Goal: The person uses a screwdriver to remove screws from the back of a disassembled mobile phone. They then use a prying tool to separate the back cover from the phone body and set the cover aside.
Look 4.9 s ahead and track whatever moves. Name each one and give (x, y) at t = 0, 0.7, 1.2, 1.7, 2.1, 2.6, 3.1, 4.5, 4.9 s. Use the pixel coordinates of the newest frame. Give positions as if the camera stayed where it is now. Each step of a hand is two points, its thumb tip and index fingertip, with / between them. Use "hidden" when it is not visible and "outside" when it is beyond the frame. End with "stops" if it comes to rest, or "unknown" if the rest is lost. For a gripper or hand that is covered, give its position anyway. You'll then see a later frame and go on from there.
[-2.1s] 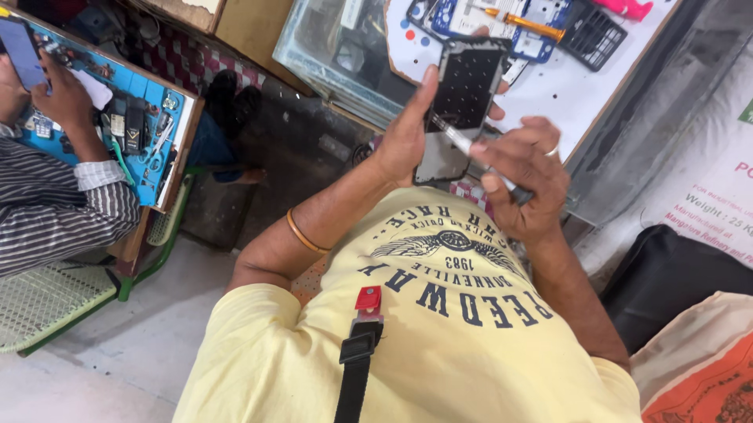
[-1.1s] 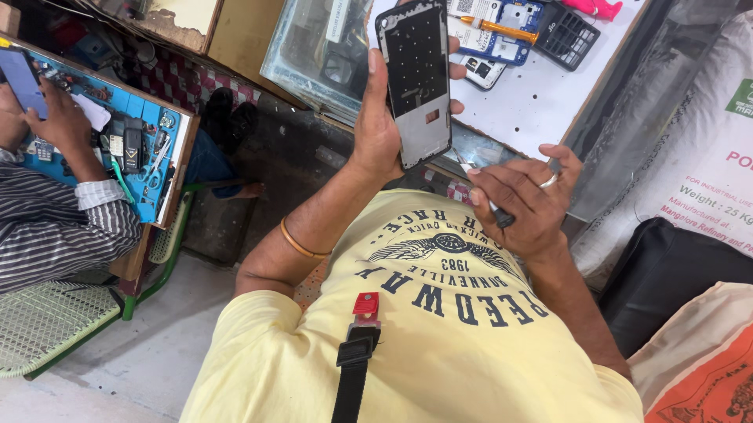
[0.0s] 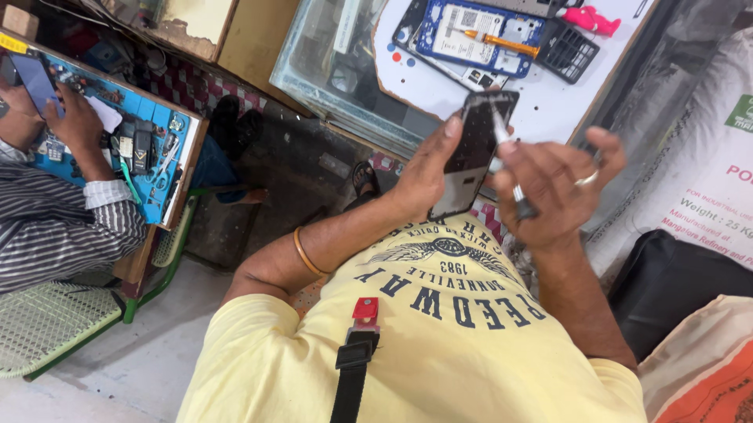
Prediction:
black and grey phone chassis: (473, 153) (474, 154) (460, 127) (444, 98) (434, 97) (442, 107) (442, 79) outside outside
silver screwdriver with black cap: (509, 162) (541, 159) (494, 182) (471, 196) (490, 188) (525, 183) (540, 162) (608, 169) (600, 171)
left hand: (452, 119)/(493, 111) (457, 127)/(492, 93) (437, 117)/(475, 72) (399, 65)/(467, 58) (389, 62)/(455, 47) (401, 74)/(464, 65) (400, 37)/(473, 36) outside outside
right hand: (495, 168)/(501, 151) (529, 159)/(533, 146) (494, 190)/(488, 177) (471, 199)/(464, 189) (498, 190)/(487, 184) (517, 186)/(516, 182) (533, 173)/(540, 147) (601, 183)/(610, 167) (595, 181)/(605, 165)

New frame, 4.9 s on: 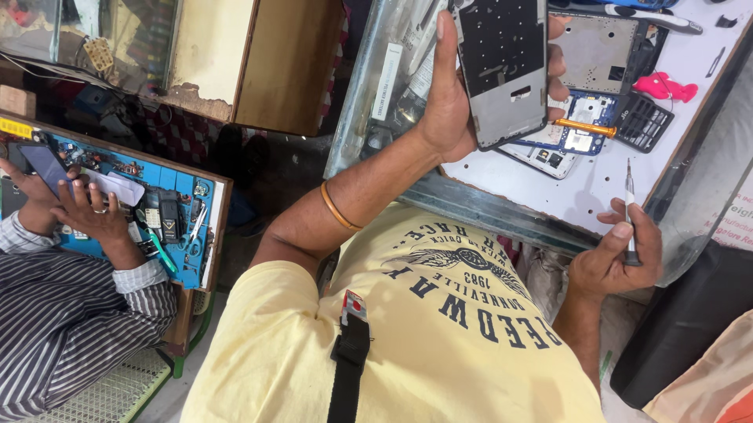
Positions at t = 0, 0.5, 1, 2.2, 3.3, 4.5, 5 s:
black and grey phone chassis: (502, 63) (508, 59) (519, 57) (524, 49) (527, 57) (540, 75) (540, 89)
silver screwdriver with black cap: (629, 214) (624, 215) (616, 215) (625, 215) (623, 220) (620, 149) (593, 94)
left hand: (432, 24)/(554, 35) (433, 29)/(559, 10) (460, 28)/(570, 16) (471, 34)/(561, 52) (477, 37)/(574, 53) (487, 39)/(579, 77) (507, 64)/(569, 98)
right hand: (625, 227)/(633, 206) (617, 215)/(623, 207) (610, 212)/(618, 210) (617, 218)/(625, 207) (622, 222)/(636, 211) (597, 166)/(613, 131) (592, 104)/(594, 58)

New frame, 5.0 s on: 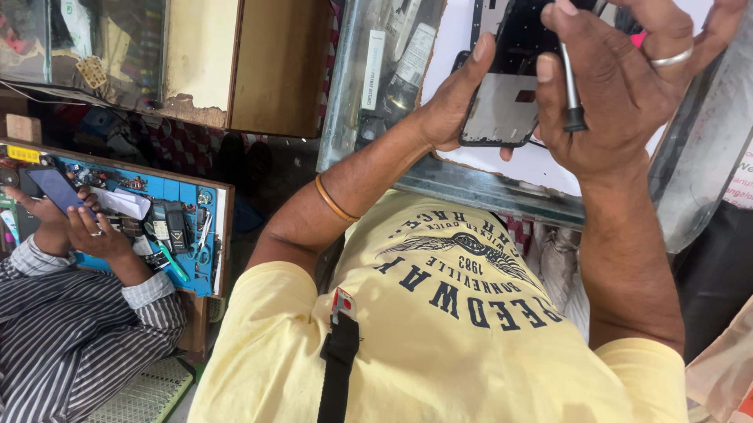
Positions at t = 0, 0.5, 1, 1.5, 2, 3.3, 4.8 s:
black and grey phone chassis: (515, 63) (512, 44) (501, 42) (504, 45) (504, 38) (568, 74) (503, 26)
silver screwdriver with black cap: (566, 61) (587, 101) (557, 157) (552, 166) (555, 163) (657, 97) (589, 169)
left hand: (477, 42)/(549, 69) (464, 31)/(547, 44) (454, 24)/(539, 34) (455, 36)/(538, 42) (456, 29)/(542, 35) (526, 64)/(571, 110) (449, 13)/(542, 14)
right hand: (567, 71)/(561, 23) (580, 101)/(581, 77) (550, 151)/(542, 139) (543, 162)/(535, 152) (544, 160)/(533, 149) (656, 100)/(654, 73) (586, 173)/(587, 150)

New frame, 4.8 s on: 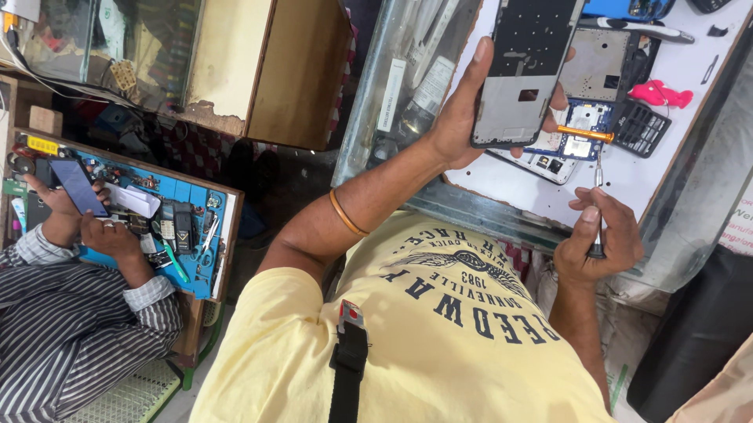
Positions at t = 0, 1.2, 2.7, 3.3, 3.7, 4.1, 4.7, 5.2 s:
black and grey phone chassis: (526, 65) (543, 86) (547, 100) (552, 97) (552, 96) (554, 97) (535, 81) (522, 73)
silver screwdriver with black cap: (598, 204) (629, 157) (606, 109) (652, 113) (652, 115) (669, 118) (626, 160) (547, 192)
left hand: (477, 49)/(563, 57) (492, 61)/(580, 89) (504, 77)/(571, 107) (500, 73)/(582, 101) (497, 72)/(583, 100) (501, 77)/(587, 98) (483, 63)/(569, 72) (473, 55)/(557, 65)
right hand: (594, 208)/(596, 186) (607, 167)/(622, 135) (580, 117)/(594, 82) (632, 115)/(653, 82) (628, 116)/(641, 78) (649, 104)/(661, 78) (610, 138)/(602, 125) (535, 177)/(528, 173)

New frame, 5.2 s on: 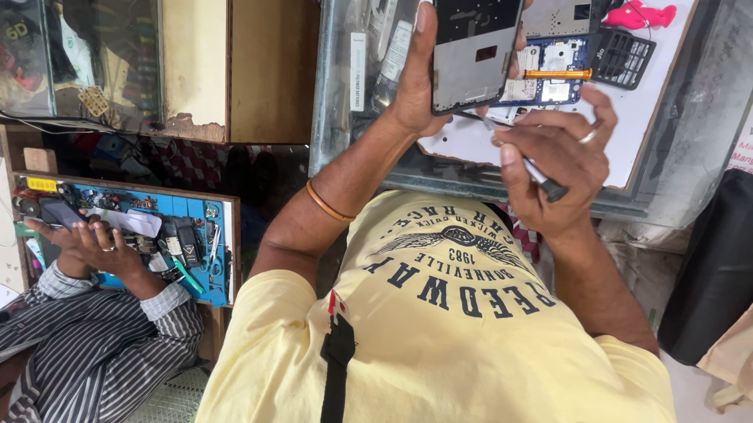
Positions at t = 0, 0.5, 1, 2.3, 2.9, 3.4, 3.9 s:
black and grey phone chassis: (475, 33) (505, 59) (517, 69) (527, 77) (504, 50) (486, 41) (504, 50)
silver screwdriver with black cap: (519, 156) (526, 140) (620, 84) (600, 79) (518, 140) (520, 172) (559, 121)
left hand: (417, 23)/(513, 17) (455, 33)/(530, 56) (471, 49)/(557, 66) (486, 58)/(556, 89) (451, 47)/(536, 38) (426, 27)/(521, 45) (453, 24)/(544, 31)
right hand: (504, 143)/(497, 139) (497, 129)/(496, 114) (587, 83)/(599, 40) (579, 76)/(576, 42) (497, 134)/(493, 117) (502, 163)/(499, 153) (542, 124)/(550, 99)

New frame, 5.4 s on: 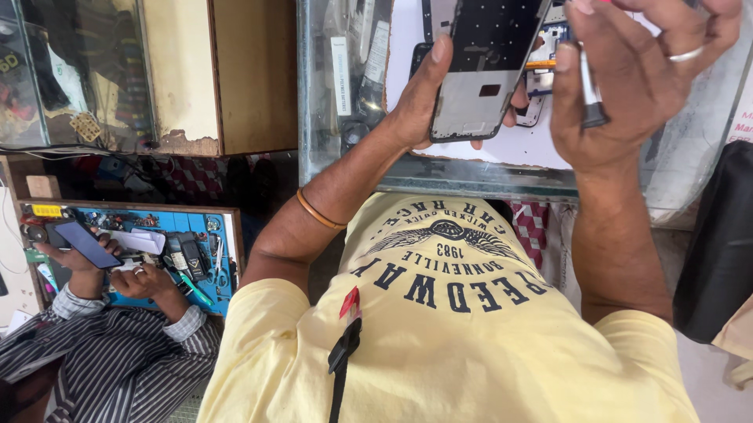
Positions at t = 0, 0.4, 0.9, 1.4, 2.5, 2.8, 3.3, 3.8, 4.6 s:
black and grey phone chassis: (487, 61) (495, 64) (498, 68) (495, 66) (456, 39) (457, 42) (488, 38) (565, 49) (536, 43)
silver screwdriver with black cap: (585, 61) (573, 67) (562, 70) (583, 59) (481, 162) (540, 143) (553, 124) (588, 135) (584, 120)
left hand: (436, 51)/(524, 51) (453, 60)/(521, 67) (457, 68)/(519, 77) (455, 69)/(519, 77) (406, 49)/(491, 26) (403, 42)/(493, 34) (434, 33)/(517, 58) (427, 88)/(438, 49) (332, 88)/(333, 87)
right hand: (569, 56)/(573, 11) (549, 64)/(553, 33) (536, 73)/(536, 34) (561, 44)/(558, 15) (474, 165)/(469, 153) (525, 129)/(517, 125) (534, 122)/(535, 104) (564, 110)/(568, 107) (559, 96)/(551, 95)

